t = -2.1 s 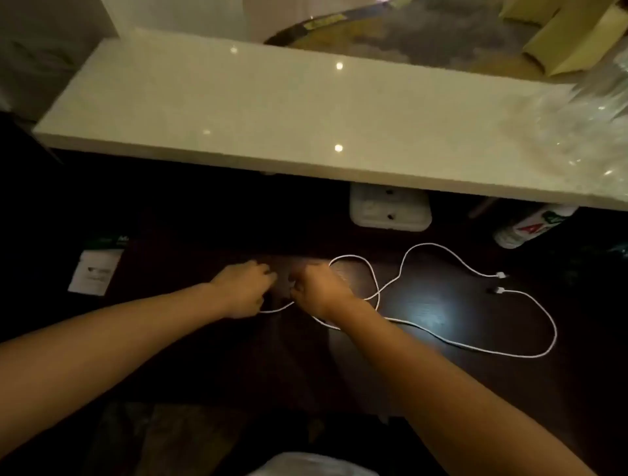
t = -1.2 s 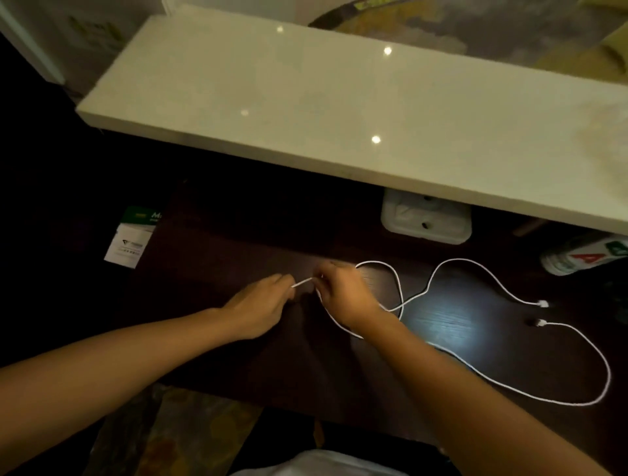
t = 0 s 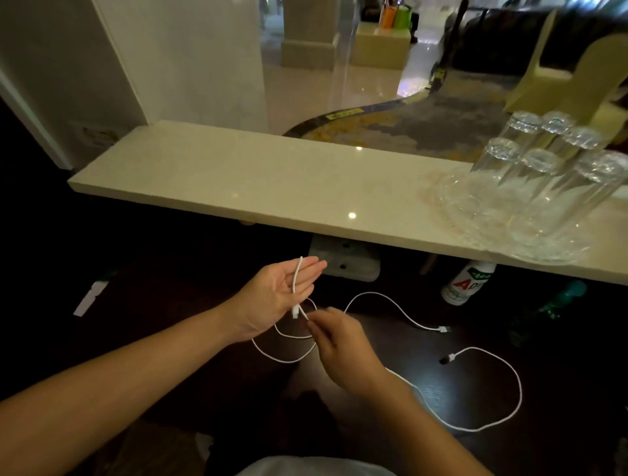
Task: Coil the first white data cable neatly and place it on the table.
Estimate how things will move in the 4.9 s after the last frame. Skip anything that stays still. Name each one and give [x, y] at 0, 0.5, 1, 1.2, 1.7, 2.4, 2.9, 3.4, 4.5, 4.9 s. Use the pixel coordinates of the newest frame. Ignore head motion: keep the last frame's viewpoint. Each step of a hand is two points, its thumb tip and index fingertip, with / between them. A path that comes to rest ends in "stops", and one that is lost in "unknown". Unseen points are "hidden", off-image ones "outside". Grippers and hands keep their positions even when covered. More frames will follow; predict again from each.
white data cable: [407, 383] [309, 301] [315, 315] [306, 308] [290, 302] [305, 332] [291, 290] [309, 330] [297, 305] [317, 327]
left hand: [306, 300]/[314, 260] [310, 316]/[331, 298] [317, 343]/[346, 312] [312, 288]/[343, 288] [273, 259]/[310, 273] [299, 288]/[338, 329] [272, 248]/[316, 267] [299, 284]/[350, 315] [286, 263]/[334, 294] [289, 276]/[355, 336]
right hand: [306, 321]/[299, 325] [320, 295]/[315, 300] [332, 282]/[330, 292] [315, 311]/[310, 314] [302, 342]/[294, 355] [322, 293]/[315, 301] [303, 341]/[292, 355] [319, 292]/[317, 301] [298, 340]/[294, 356] [318, 271]/[315, 284]

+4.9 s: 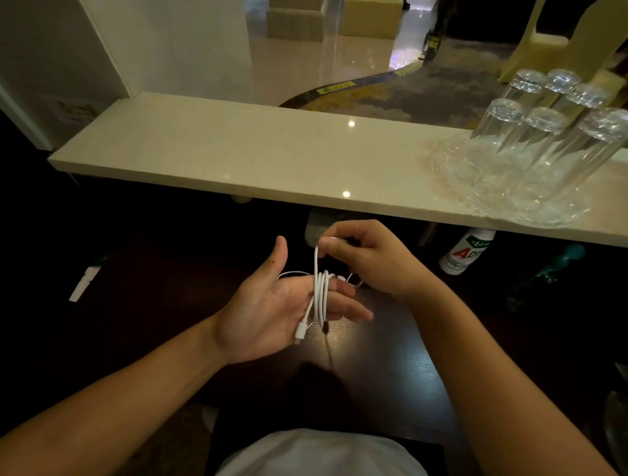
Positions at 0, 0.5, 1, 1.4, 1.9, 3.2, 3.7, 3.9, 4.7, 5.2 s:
white data cable: [320, 296] [286, 240] [294, 267] [315, 286] [295, 253] [295, 292] [302, 276] [304, 273] [303, 278] [314, 284]
left hand: [291, 243]/[359, 303] [233, 186]/[314, 214] [261, 207]/[325, 250] [279, 219]/[358, 276] [244, 190]/[329, 231] [295, 249]/[342, 291] [301, 254]/[335, 264] [303, 260]/[336, 266] [301, 271]/[318, 278] [312, 298]/[325, 299]
right hand: [320, 239]/[317, 253] [306, 287]/[302, 314] [328, 257]/[325, 279] [316, 227]/[319, 247] [302, 279]/[299, 305] [300, 297]/[303, 307] [298, 278]/[304, 280] [301, 280]/[303, 281] [304, 283]/[306, 287] [317, 289]/[321, 295]

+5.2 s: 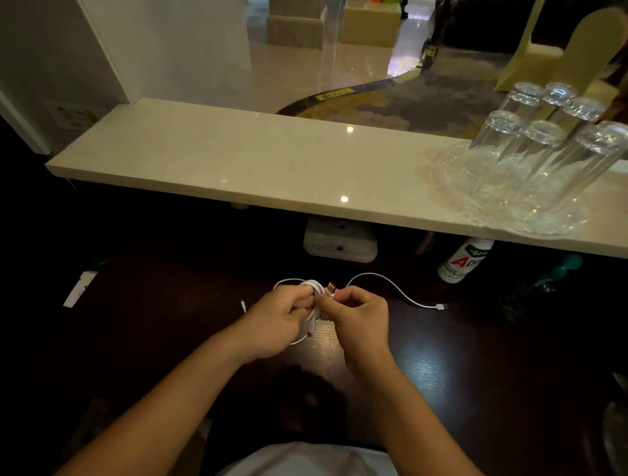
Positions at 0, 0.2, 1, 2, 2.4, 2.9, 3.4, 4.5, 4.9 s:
white data cable: [314, 294] [311, 296] [309, 283] [306, 280] [309, 266] [309, 264] [312, 264] [305, 267] [307, 268]
left hand: [311, 309]/[325, 309] [311, 306]/[318, 297] [317, 291]/[311, 298] [311, 288]/[320, 288] [312, 276]/[311, 282] [318, 275]/[332, 273] [313, 286]/[324, 279] [307, 278]/[305, 280] [306, 275]/[308, 273]
right hand: [316, 299]/[320, 306] [312, 303]/[321, 310] [318, 288]/[325, 289] [308, 287]/[318, 292] [312, 283]/[327, 286] [311, 255]/[311, 255] [305, 266]/[309, 271] [315, 265]/[308, 285] [330, 276]/[317, 285]

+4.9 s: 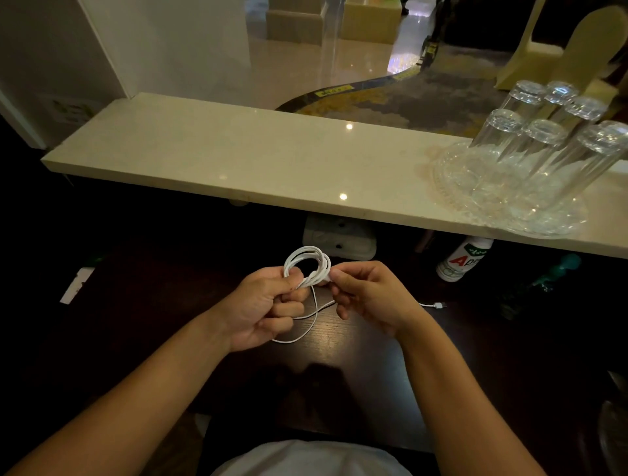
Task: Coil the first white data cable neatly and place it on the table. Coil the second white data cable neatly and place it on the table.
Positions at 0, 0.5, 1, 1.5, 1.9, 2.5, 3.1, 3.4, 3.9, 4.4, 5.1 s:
white data cable: [307, 266] [304, 274] [268, 294] [217, 299] [189, 289] [174, 285] [194, 298] [189, 299] [188, 302] [185, 309] [193, 315]
left hand: [306, 273]/[307, 271] [298, 283]/[306, 287] [264, 295]/[281, 306] [222, 308]/[230, 311] [194, 292]/[201, 297] [178, 290]/[182, 290] [196, 311]/[196, 315] [200, 305]/[197, 300] [190, 298]/[193, 305] [182, 307]/[179, 316] [195, 293]/[199, 294]
right hand: [329, 274]/[316, 283] [328, 276]/[313, 282] [287, 290]/[280, 287] [234, 299]/[230, 292] [206, 288]/[194, 292] [202, 291]/[195, 279] [219, 295]/[215, 284] [213, 297]/[205, 288] [215, 294]/[201, 285] [223, 290]/[210, 287] [261, 313]/[260, 309]

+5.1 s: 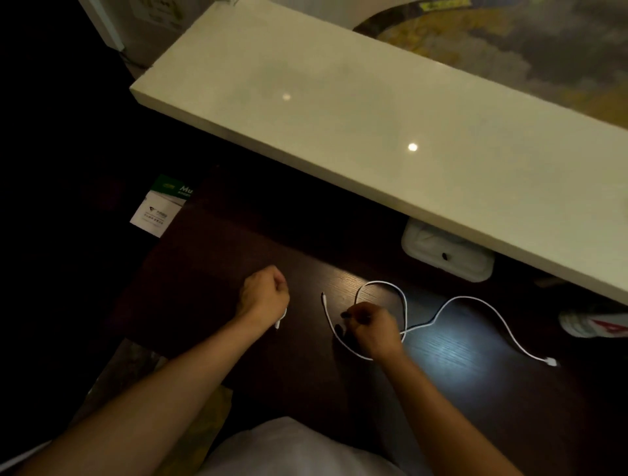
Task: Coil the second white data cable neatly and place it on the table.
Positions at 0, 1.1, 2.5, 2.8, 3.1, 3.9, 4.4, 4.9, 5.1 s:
white data cable: [281, 317] outside stops
white data cable: [410, 329] [410, 324] [433, 323] [401, 325] [390, 302] [462, 315] [449, 228] [439, 238] [434, 268]
left hand: [280, 284]/[285, 286] [418, 324]/[420, 355] [516, 326]/[565, 389] [422, 238]/[481, 255] [402, 191]/[451, 210] [526, 316]/[526, 388] [598, 206]/outside [510, 189]/[573, 219] [535, 235]/[506, 254]
right hand: [347, 322]/[345, 316] [420, 320]/[425, 328] [455, 353]/[454, 383] [416, 401]/[422, 428] [448, 431]/[461, 474] outside [503, 327]/[506, 367] [489, 394]/[508, 446] [557, 445]/[567, 474]

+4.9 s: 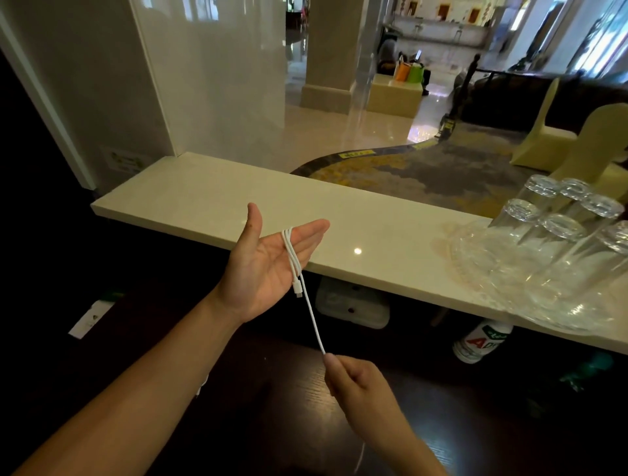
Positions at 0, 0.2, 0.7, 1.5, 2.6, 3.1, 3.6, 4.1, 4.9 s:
white data cable: [295, 267] [296, 289] [337, 318] [309, 303] [321, 303] [305, 290] [336, 327] [329, 325] [330, 318]
left hand: [260, 206]/[328, 229] [292, 231]/[328, 267] [314, 248]/[387, 323] [273, 238]/[344, 277] [277, 228]/[370, 275] [275, 237]/[347, 267] [324, 266]/[385, 310] [299, 249]/[380, 321] [336, 282]/[313, 322]
right hand: [321, 357]/[338, 395] [319, 343]/[345, 377] [355, 213]/[363, 243] [318, 324]/[317, 354] [318, 304]/[324, 315] [322, 327]/[325, 357] [337, 291]/[351, 302] [323, 290]/[335, 303] [346, 316]/[323, 313]

